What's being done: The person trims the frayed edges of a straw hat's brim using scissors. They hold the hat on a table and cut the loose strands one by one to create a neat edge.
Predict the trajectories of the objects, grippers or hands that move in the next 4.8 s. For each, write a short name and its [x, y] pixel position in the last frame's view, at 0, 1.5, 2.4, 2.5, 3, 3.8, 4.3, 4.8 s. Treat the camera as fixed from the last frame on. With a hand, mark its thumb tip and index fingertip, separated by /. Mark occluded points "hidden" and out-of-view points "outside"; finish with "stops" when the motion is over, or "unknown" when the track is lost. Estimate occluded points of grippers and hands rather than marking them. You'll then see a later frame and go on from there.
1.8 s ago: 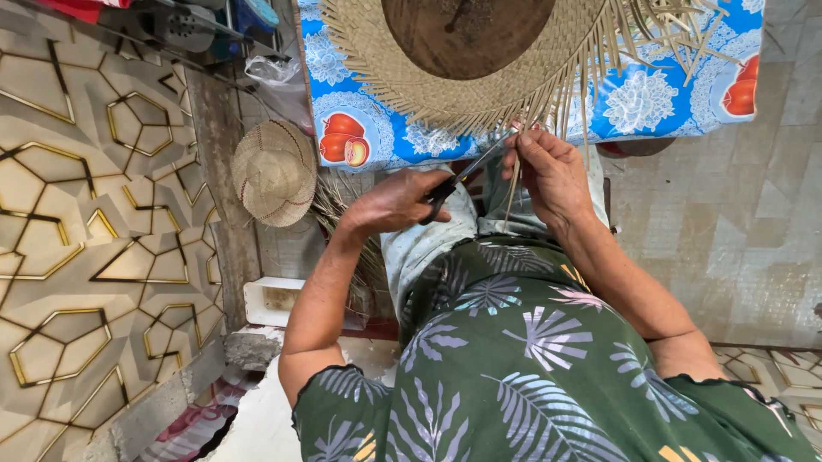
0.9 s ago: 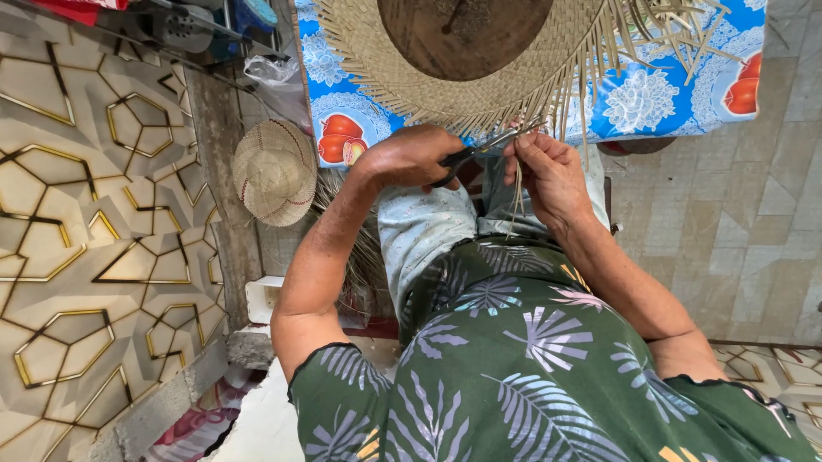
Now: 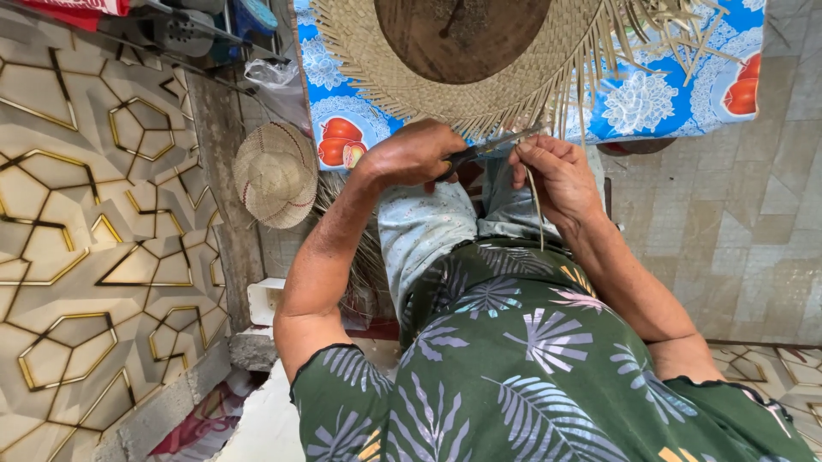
black-handled scissors: [478, 150] [397, 171] [422, 185] [423, 180] [437, 190] [457, 207] [470, 188] [476, 184]
left hand: [460, 176]/[461, 172] [438, 177]/[410, 159] [448, 192]/[424, 169] [451, 197]/[426, 173] [457, 218]/[442, 186] [473, 241]/[463, 214] [479, 219]/[461, 206] [484, 216]/[470, 210]
right hand: [521, 146]/[515, 157] [522, 146]/[518, 128] [515, 154]/[519, 160] [513, 156]/[520, 161] [524, 165]/[527, 161] [512, 136]/[513, 138] stops

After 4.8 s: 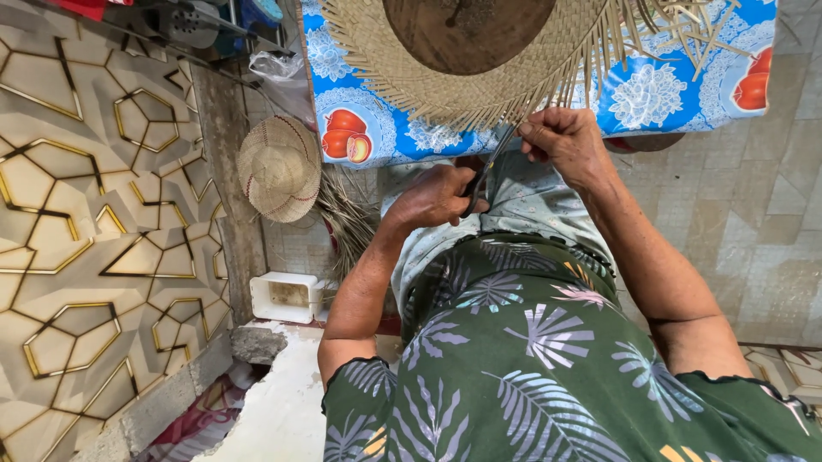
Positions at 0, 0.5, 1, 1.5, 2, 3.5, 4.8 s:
black-handled scissors: [482, 176] [492, 167] [496, 167] [495, 170] [468, 193] [450, 190] [472, 179]
left hand: [490, 208]/[476, 202] [504, 197]/[488, 190] [506, 194]/[496, 186] [507, 197]/[499, 191] [477, 227]/[463, 224] [466, 218]/[460, 191] [472, 214]/[471, 187]
right hand: [518, 126]/[522, 132] [518, 127]/[520, 136] [519, 129]/[520, 136] [521, 134]/[521, 138] [632, 92]/[646, 110] [553, 107]/[549, 108] [539, 111]/[536, 113]

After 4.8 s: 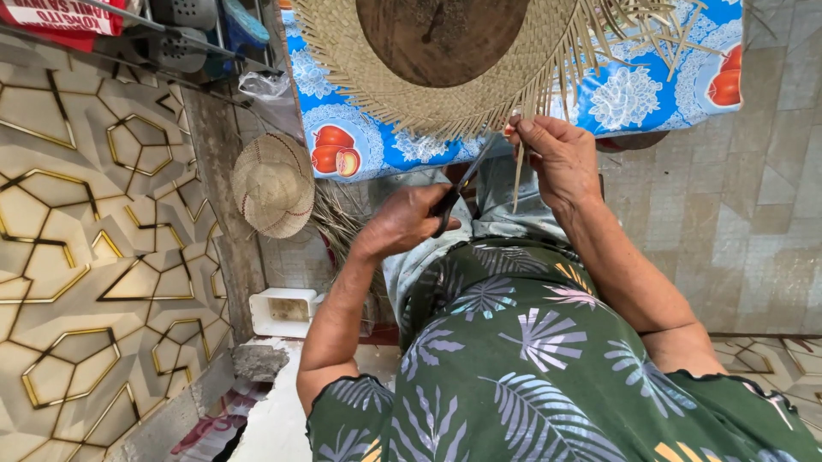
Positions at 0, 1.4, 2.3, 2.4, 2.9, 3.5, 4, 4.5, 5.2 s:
black-handled scissors: [459, 187] [479, 148] [482, 144] [478, 142] [478, 141] [484, 140] [485, 141] [483, 140] [445, 170]
left hand: [460, 222]/[458, 195] [469, 191]/[457, 177] [459, 174]/[453, 168] [457, 174]/[449, 168] [459, 172]/[450, 164] [464, 172]/[455, 164] [465, 173]/[459, 166] [472, 176]/[460, 169] [425, 210]/[417, 198]
right hand: [518, 118]/[516, 120] [521, 134]/[518, 141] [520, 135]/[517, 142] [519, 135]/[517, 142] [519, 136]/[517, 141] [521, 135]/[520, 139] [522, 135]/[524, 141] [515, 135]/[515, 142] [647, 54]/[645, 80]

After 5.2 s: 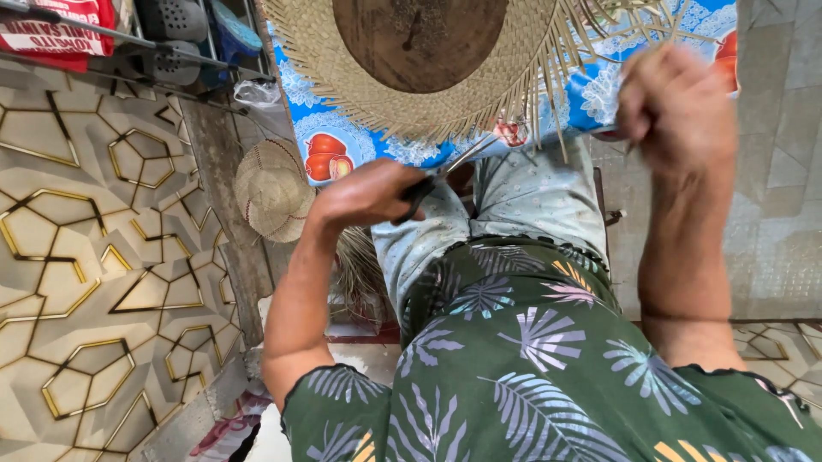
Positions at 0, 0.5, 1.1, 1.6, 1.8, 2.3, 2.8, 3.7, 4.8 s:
black-handled scissors: [437, 176] [384, 217] [401, 205] [409, 204] [413, 204] [416, 208] [420, 207] [424, 209] [449, 194]
left hand: [417, 216]/[410, 205] [402, 239]/[397, 208] [428, 229]/[415, 200] [433, 231]/[420, 200] [436, 230]/[424, 199] [437, 234]/[425, 201] [439, 232]/[429, 201] [441, 235]/[431, 202] [465, 226]/[455, 190]
right hand: [634, 54]/[634, 80] outside/[706, 1] [504, 119]/[519, 111] [511, 115]/[522, 127] [509, 137]/[521, 146] [497, 130]/[501, 117] [497, 108]/[492, 114] [513, 136]/[510, 135] [496, 119]/[507, 110]

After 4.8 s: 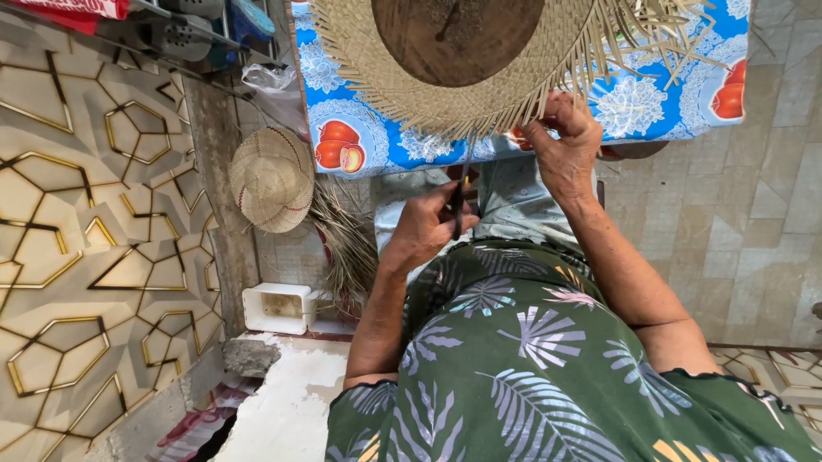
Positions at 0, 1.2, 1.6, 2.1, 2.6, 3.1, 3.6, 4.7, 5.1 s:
black-handled scissors: [462, 189] [495, 111] [468, 154] [462, 210] [486, 183] [499, 165] [499, 159] [438, 216] [366, 150]
left hand: [476, 221]/[468, 185] [504, 126]/[484, 106] [488, 173]/[466, 146] [465, 246]/[458, 232] [495, 218]/[484, 201] [506, 199]/[498, 187] [508, 188]/[497, 178] [449, 234]/[450, 215] [400, 154]/[383, 134]
right hand: [515, 117]/[527, 109] [526, 129]/[537, 117] [522, 125]/[523, 124] [530, 130]/[531, 134] [535, 123]/[537, 139] [537, 126]/[539, 143] [534, 124]/[538, 142] outside/[697, 6] [535, 35]/outside

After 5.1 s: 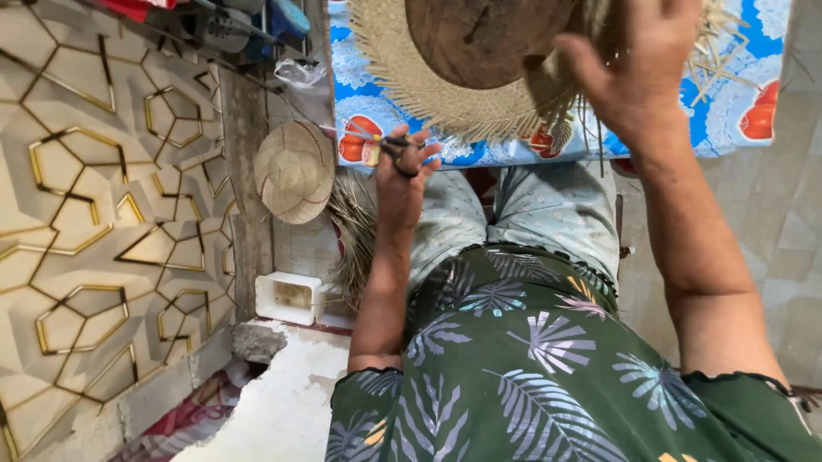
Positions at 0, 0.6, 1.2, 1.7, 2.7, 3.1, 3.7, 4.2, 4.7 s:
black-handled scissors: [388, 144] [383, 123] [368, 143] [372, 149] [394, 167] [381, 170] [368, 177] [411, 175] [422, 168]
round wooden block: [488, 35] [490, 17] outside [492, 35] [499, 46] stops
left hand: [421, 150]/[406, 130] [406, 120]/[398, 106] [392, 143]/[391, 131] [398, 152]/[394, 137] [424, 158]/[405, 154] [411, 164]/[395, 161] [400, 170]/[381, 165] [443, 198]/[426, 165] [454, 201]/[442, 165]
right hand: [562, 40]/outside [452, 42]/outside outside [524, 13]/[554, 23] [539, 138]/[545, 126] [534, 131]/[543, 121] [512, 125]/[527, 125] [511, 147]/[525, 154] [539, 169]/[531, 153]

